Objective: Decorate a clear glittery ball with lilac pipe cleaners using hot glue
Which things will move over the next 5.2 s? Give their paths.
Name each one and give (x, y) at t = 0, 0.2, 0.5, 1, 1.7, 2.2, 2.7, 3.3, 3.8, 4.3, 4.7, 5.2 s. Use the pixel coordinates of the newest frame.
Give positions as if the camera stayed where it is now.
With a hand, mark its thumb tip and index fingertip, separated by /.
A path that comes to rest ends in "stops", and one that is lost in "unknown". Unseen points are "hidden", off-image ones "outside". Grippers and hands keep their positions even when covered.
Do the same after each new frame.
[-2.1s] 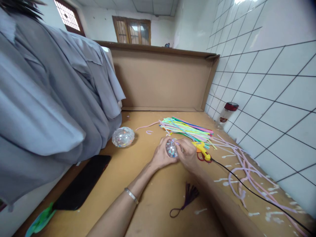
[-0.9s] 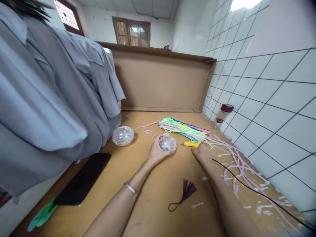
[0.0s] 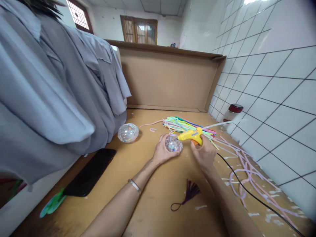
yellow hot glue gun: (192, 135) (191, 135) (188, 129) (189, 132) stops
right hand: (194, 141)/(198, 135) (194, 140)/(197, 135) (191, 134)/(194, 129) (192, 137)/(193, 136) stops

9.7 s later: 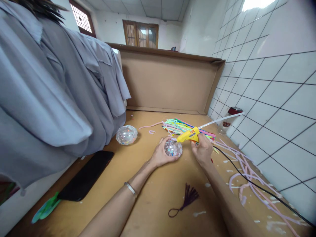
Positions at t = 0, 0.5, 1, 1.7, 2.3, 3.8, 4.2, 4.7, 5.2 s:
yellow hot glue gun: (189, 136) (189, 136) (190, 135) (189, 135) (189, 136) (205, 154) stops
right hand: (193, 141)/(193, 140) (193, 141)/(193, 140) (193, 141)/(194, 140) (193, 141)/(193, 140) (192, 141)/(193, 140) (175, 140)/(173, 139) (177, 142)/(174, 142) (177, 145)/(173, 146) (176, 147)/(173, 148)

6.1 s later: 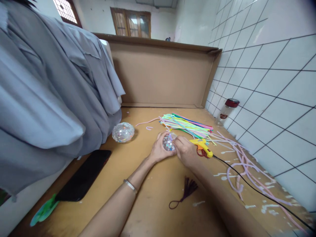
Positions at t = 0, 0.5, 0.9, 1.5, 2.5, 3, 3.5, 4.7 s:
yellow hot glue gun: (202, 145) (202, 145) (202, 145) (202, 145) (202, 145) (202, 145) (202, 145) (201, 139)
left hand: (174, 151)/(170, 133) (175, 151)/(171, 133) (175, 152)/(171, 133) (176, 152)/(172, 134) (180, 157)/(174, 137) (177, 152)/(173, 137) (176, 151)/(171, 135) (174, 145)/(165, 133)
right hand: (175, 144)/(171, 145) (176, 143)/(172, 145) (176, 142)/(173, 144) (176, 142)/(173, 144) (177, 141)/(173, 143) (176, 142)/(172, 144) (176, 142)/(172, 143) (200, 143)/(204, 145)

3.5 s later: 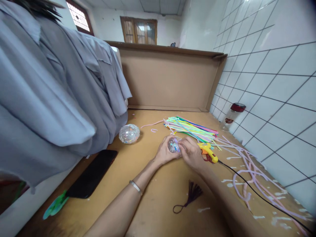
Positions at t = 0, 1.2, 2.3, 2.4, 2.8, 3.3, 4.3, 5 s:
yellow hot glue gun: (207, 151) (206, 143) (190, 137) stops
right hand: (181, 145)/(176, 146) (205, 148)/(209, 149) (192, 142)/(195, 140) stops

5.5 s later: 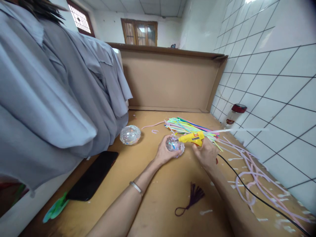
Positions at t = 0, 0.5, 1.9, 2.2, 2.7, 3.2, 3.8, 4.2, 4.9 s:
yellow hot glue gun: (193, 138) (193, 138) (206, 147) (201, 149) (211, 155) stops
right hand: (196, 143)/(198, 141) (196, 143)/(198, 141) (206, 151)/(211, 151) (203, 147)/(206, 147) (182, 145)/(179, 144) (186, 141)/(183, 143) (182, 142)/(179, 143) (181, 145)/(179, 146) (182, 144)/(180, 144)

